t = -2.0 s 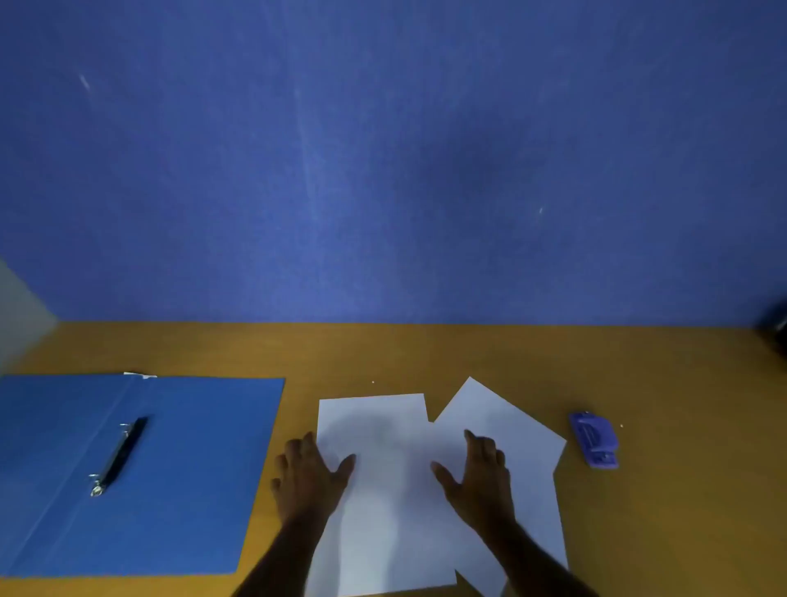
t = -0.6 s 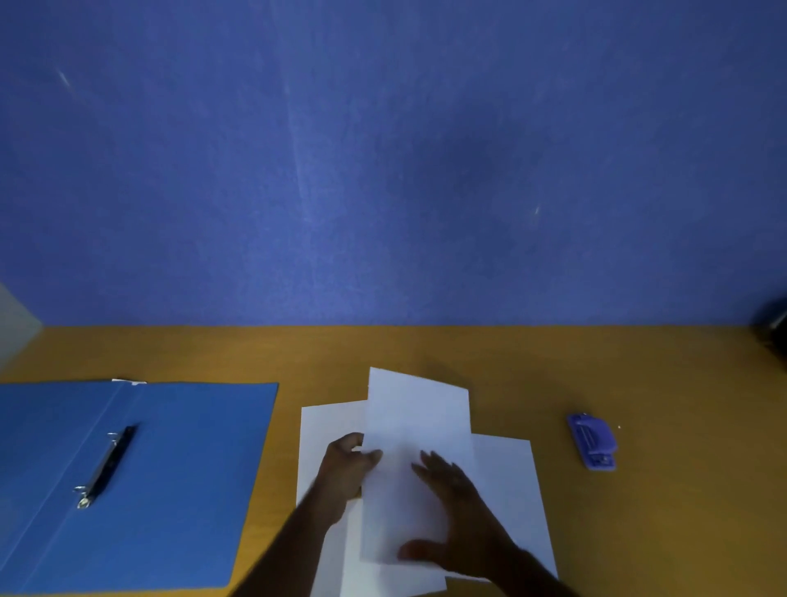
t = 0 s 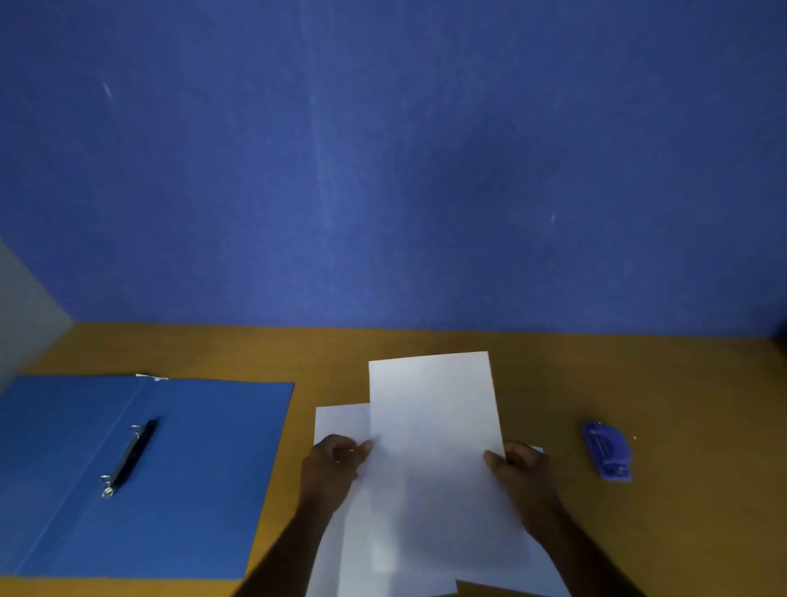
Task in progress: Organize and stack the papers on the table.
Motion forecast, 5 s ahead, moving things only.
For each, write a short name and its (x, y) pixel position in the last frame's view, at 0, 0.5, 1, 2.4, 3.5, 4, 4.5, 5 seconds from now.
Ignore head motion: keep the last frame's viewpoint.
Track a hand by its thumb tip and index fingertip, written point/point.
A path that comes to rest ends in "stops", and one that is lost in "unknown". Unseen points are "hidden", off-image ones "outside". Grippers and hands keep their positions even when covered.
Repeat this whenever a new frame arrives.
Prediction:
white paper sheet: (438, 462) (483, 449) (516, 432) (411, 434) (375, 407) (371, 409) (357, 368) (368, 362)
white paper sheet: (354, 505) (354, 505) (380, 470) hidden hidden hidden hidden hidden
white paper sheet: (523, 569) (523, 569) (523, 569) (523, 569) (478, 473) (521, 342) (440, 381) (455, 391)
left hand: (373, 442)/(358, 450) (358, 473)/(295, 454) (352, 443)/(332, 433) (372, 407)/(361, 394) (344, 390)/(334, 381) (340, 390)/(330, 383) (382, 396)/(375, 385) (388, 400)/(383, 381)
right hand: (485, 457)/(491, 475) (528, 463)/(539, 476) (558, 454)/(565, 471) (482, 430)/(478, 448) (484, 465)/(491, 445) (555, 380)/(552, 379) (477, 402)/(473, 406) (478, 428)/(484, 402)

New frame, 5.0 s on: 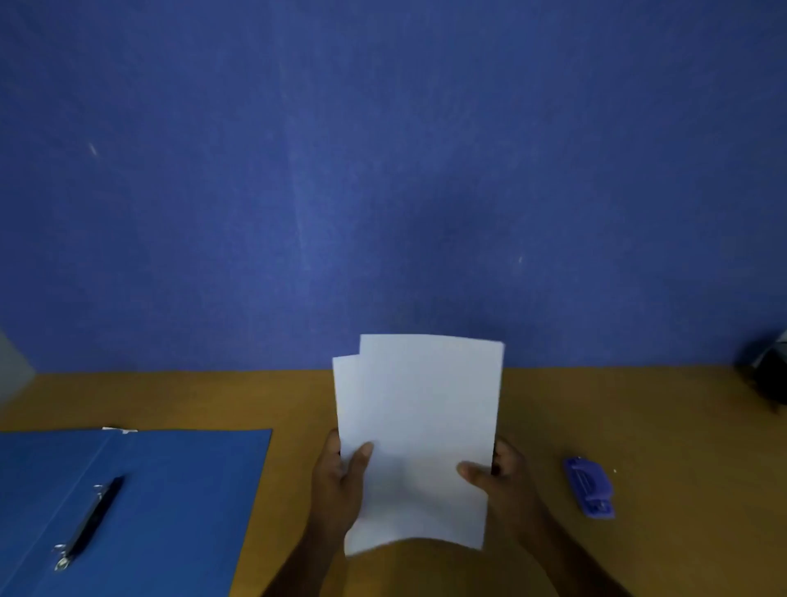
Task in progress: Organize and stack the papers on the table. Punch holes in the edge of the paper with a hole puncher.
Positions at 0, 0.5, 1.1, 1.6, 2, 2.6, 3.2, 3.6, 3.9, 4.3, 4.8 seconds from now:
white paper sheet: (425, 441) (433, 454) (438, 467) (437, 469) (435, 466) (452, 466) (520, 500) (526, 501) (530, 500) (535, 499) (540, 498)
left hand: (369, 445)/(363, 425) (381, 442)/(377, 424) (390, 436)/(376, 420) (377, 437)/(380, 421) (380, 456)/(375, 442) (412, 457)/(404, 442) (485, 485)/(455, 479) (495, 487)/(462, 482) (498, 485)/(464, 479) (502, 481)/(468, 474) (507, 478)/(472, 470)
right hand: (460, 470)/(465, 442) (474, 443)/(475, 431) (482, 440)/(487, 421) (480, 452)/(479, 439) (466, 476)/(470, 462) (486, 474)/(487, 466) (625, 485)/(623, 482) (604, 477)/(604, 476) stops

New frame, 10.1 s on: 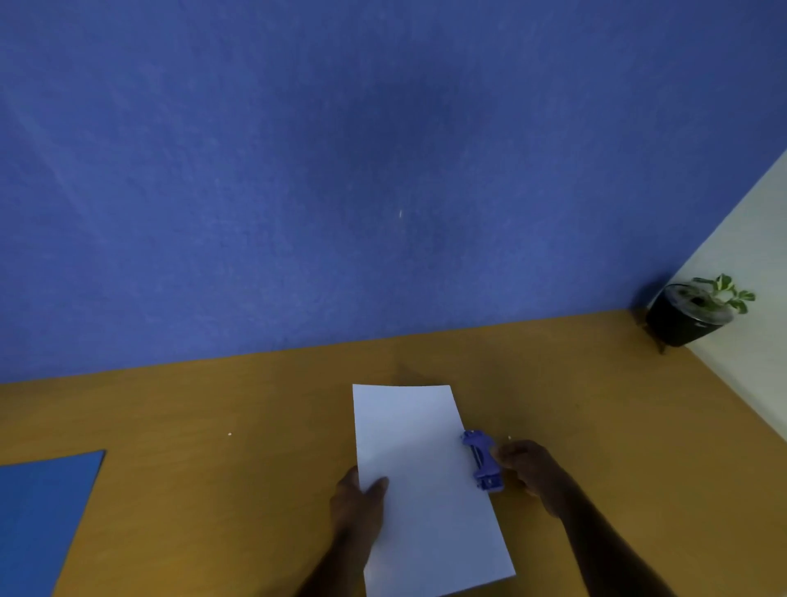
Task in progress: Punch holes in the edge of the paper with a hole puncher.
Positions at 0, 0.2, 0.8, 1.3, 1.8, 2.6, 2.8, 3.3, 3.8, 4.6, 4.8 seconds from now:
white paper sheet: (422, 482) (408, 482) (404, 471) (390, 453) (400, 400) (393, 466) (398, 476) (408, 498) (404, 498) (407, 480) (407, 480)
left hand: (386, 477)/(352, 470) (375, 480)/(343, 475) (363, 466)/(334, 461) (357, 463)/(315, 442) (403, 423)/(391, 409) (349, 436)/(347, 409) (350, 447)/(344, 433) (353, 513)/(350, 487) (353, 514)/(344, 487) (362, 506)/(335, 475) (361, 501)/(329, 469)
right hand: (492, 453)/(499, 463) (491, 454)/(496, 465) (461, 441)/(476, 431) (443, 439)/(446, 460) (385, 465)/(375, 437) (438, 497)/(434, 470) (446, 503)/(444, 492) (450, 513)/(461, 514) (448, 511)/(467, 509) (449, 509)/(474, 505) (448, 501)/(476, 503)

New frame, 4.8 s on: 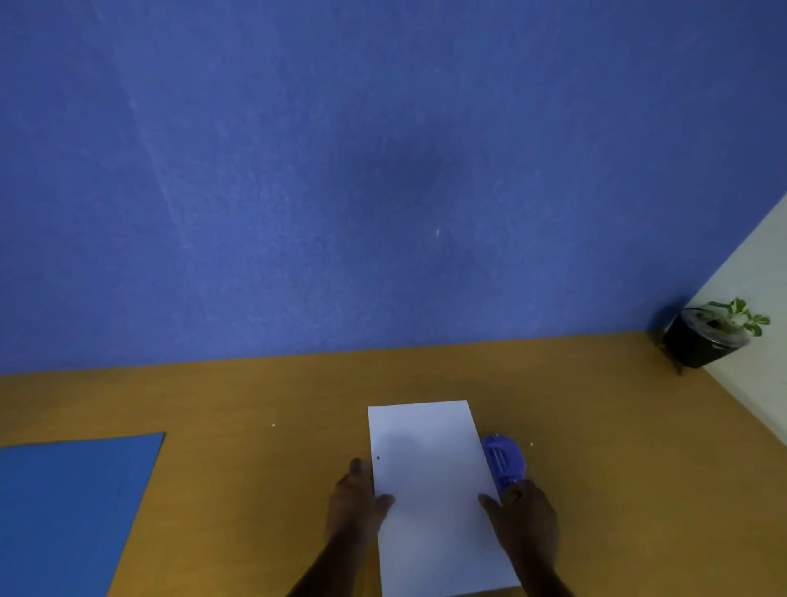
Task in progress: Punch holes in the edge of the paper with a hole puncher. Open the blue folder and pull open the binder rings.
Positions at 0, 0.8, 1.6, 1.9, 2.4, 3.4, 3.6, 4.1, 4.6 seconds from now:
blue ring binder folder: (65, 517) (65, 517) outside outside (66, 551) (257, 512) stops
left hand: (395, 491)/(365, 461) (94, 493)/(58, 487) outside outside (127, 494)/(100, 509) (303, 519)/(274, 481) (283, 551)/(263, 468) (254, 573)/(264, 460) (254, 570)/(263, 455)
right hand: (476, 497)/(502, 500) (171, 537)/(206, 529) (56, 540)/(85, 554) (85, 555)/(91, 550) (260, 514)/(248, 514) (414, 506)/(426, 490) (402, 500)/(414, 474) (267, 550)/(292, 450) (269, 547)/(290, 450)

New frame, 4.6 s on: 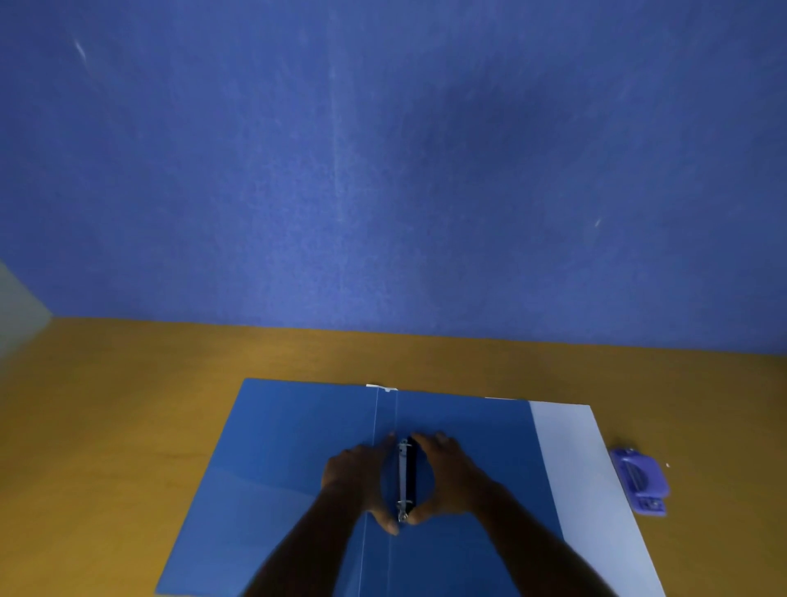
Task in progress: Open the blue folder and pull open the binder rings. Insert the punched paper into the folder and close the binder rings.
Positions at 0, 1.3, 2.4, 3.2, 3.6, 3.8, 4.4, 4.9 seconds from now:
left hand: (394, 539)/(392, 430) (394, 542)/(384, 431) (406, 514)/(408, 436) (399, 510)/(402, 440) (397, 508)/(402, 441) (393, 507)/(400, 442) (424, 488)/(398, 417) (534, 524)/(509, 442)
right hand: (407, 520)/(417, 429) (396, 528)/(400, 439) (402, 509)/(404, 447) (407, 508)/(405, 443) (409, 509)/(407, 440) (416, 507)/(414, 440) (441, 503)/(447, 436) (561, 447)/(582, 407)

